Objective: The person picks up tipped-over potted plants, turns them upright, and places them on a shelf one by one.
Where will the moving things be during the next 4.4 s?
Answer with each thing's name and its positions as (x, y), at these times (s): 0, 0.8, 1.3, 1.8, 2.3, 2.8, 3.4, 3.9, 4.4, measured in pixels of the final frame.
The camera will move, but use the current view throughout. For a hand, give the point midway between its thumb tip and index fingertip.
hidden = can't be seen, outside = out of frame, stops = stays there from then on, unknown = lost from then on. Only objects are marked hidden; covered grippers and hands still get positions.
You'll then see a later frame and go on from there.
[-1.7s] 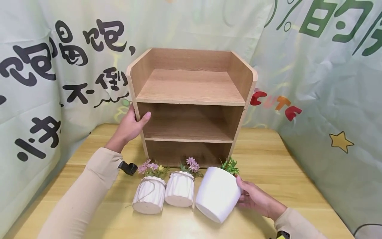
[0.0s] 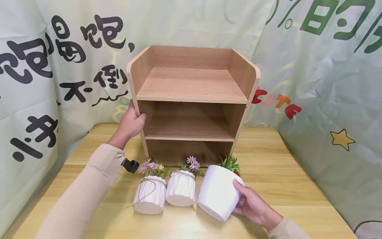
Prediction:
large white pot with green plant and red flowers: (221, 189) (225, 188) (228, 186) (228, 183) (231, 180) (232, 177) (236, 165) (239, 154) (242, 144)
left hand: (145, 104) (147, 110) stops
right hand: (235, 185) (239, 185) (244, 183) (245, 181) (248, 178) (250, 174) (254, 165) (257, 154) (261, 144)

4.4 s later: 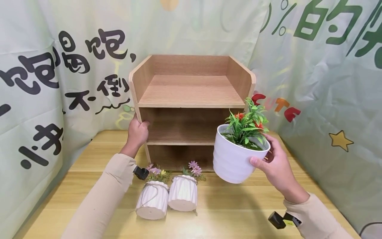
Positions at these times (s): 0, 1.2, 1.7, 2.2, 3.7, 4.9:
large white pot with green plant and red flowers: (241, 147) (243, 131) (243, 124) (242, 116) (240, 92) (237, 76)
right hand: (259, 146) (263, 127) (264, 120) (263, 111) (261, 86) (257, 68)

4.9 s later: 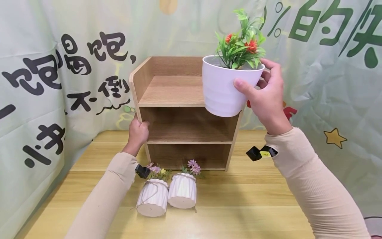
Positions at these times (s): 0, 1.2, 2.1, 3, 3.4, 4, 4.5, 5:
large white pot with green plant and red flowers: (232, 76) (229, 68) (226, 69) (226, 68) (225, 67) (225, 66) stops
right hand: (251, 68) (244, 62) (239, 63) (234, 65) (227, 68) (217, 73) (215, 73) (215, 75)

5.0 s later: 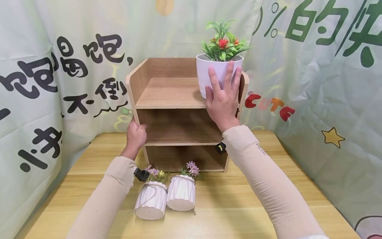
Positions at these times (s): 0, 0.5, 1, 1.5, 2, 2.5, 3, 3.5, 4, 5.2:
right hand: (212, 76) (213, 81) (214, 86) (213, 95) (211, 110) (208, 128) (205, 143) (202, 156) (198, 172) (182, 188)

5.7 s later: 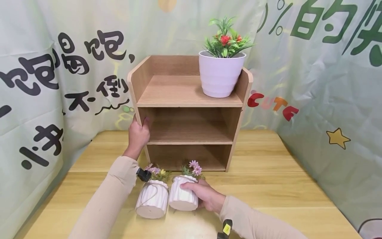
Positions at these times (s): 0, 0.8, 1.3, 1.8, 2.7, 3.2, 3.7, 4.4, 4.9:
small white ribbed pot with pink flowers: (185, 189) (186, 190) (186, 189) (186, 188) (184, 187) (185, 182) (187, 167) (188, 152) (189, 148)
right hand: (187, 187) (188, 189) (189, 188) (190, 186) (196, 182) (194, 177) (193, 165) (196, 150) (198, 144)

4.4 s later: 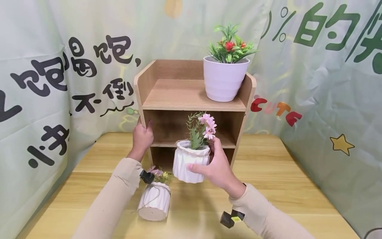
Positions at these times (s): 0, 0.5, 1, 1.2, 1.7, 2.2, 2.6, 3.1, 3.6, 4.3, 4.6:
small white ribbed pot with pink flowers: (192, 154) (193, 150) (192, 145) (191, 141) (191, 130) (192, 122) (193, 115) (192, 108) (189, 100) (189, 91) (189, 88)
right hand: (199, 152) (201, 146) (200, 141) (200, 137) (202, 127) (203, 118) (203, 111) (202, 104) (199, 96) (197, 86) (197, 84)

